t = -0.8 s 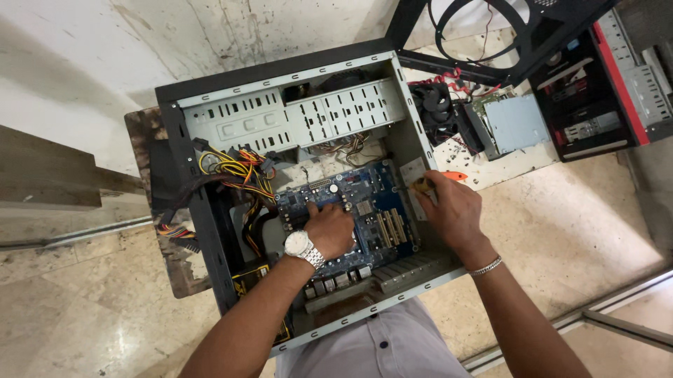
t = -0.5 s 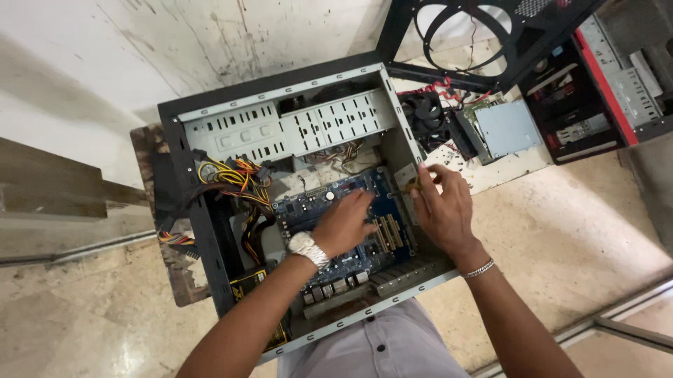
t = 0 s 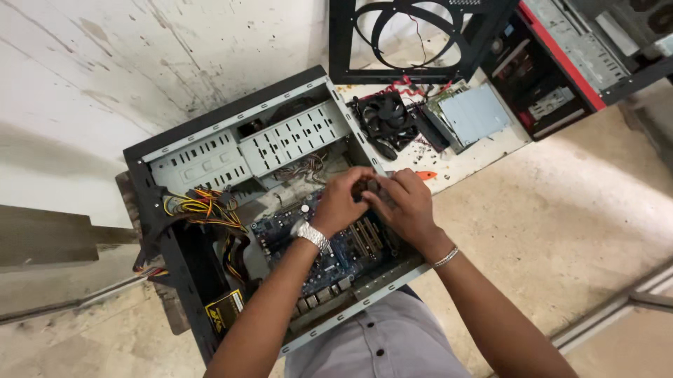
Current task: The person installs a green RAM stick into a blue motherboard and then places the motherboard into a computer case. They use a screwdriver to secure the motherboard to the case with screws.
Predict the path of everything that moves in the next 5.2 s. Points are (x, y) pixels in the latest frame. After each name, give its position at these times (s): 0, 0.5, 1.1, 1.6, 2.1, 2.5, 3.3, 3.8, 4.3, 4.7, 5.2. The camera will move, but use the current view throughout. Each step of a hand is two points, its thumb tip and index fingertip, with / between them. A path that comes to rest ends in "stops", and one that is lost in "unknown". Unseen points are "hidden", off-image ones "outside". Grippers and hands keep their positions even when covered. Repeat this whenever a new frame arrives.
yellow-handled screwdriver: (368, 188) (365, 185) (363, 188) (361, 190) hidden hidden (354, 182) (359, 197) (359, 194) (376, 181) (466, 206)
left hand: (373, 196)/(374, 175) (373, 190)/(372, 174) (371, 187)/(370, 172) (370, 191)/(371, 175) (370, 194)/(364, 170) (368, 193)/(369, 173) (373, 241)/(361, 191) (316, 251)/(322, 221) (316, 240)/(324, 219) (316, 243)/(323, 220) (309, 277)/(315, 216)
right hand: (367, 192)/(375, 177) (369, 189)/(374, 174) (363, 194)/(362, 175) (367, 196)/(364, 171) (364, 199)/(360, 178) (363, 200)/(360, 177) (369, 189)/(373, 185) (384, 189)/(389, 192) (375, 184)/(383, 190) (393, 188)/(397, 185) (459, 223)/(457, 222)

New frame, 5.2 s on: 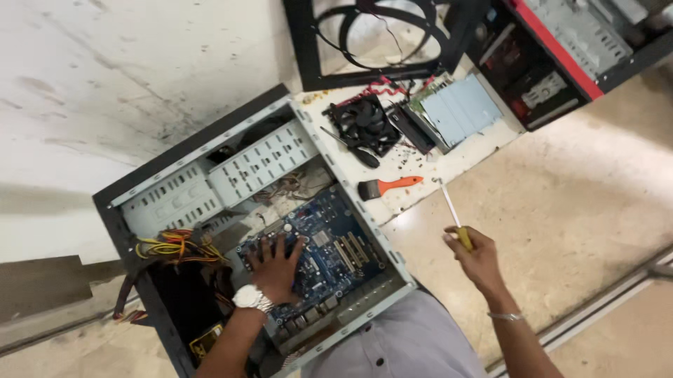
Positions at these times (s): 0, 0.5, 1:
yellow-handled screwdriver: (455, 217) (411, 163) (402, 154)
left hand: (300, 301)/(301, 238) (380, 286)/(364, 261) (374, 282)/(357, 266)
right hand: (449, 237)/(447, 234) (415, 172)/(420, 175) (413, 163)/(410, 159)

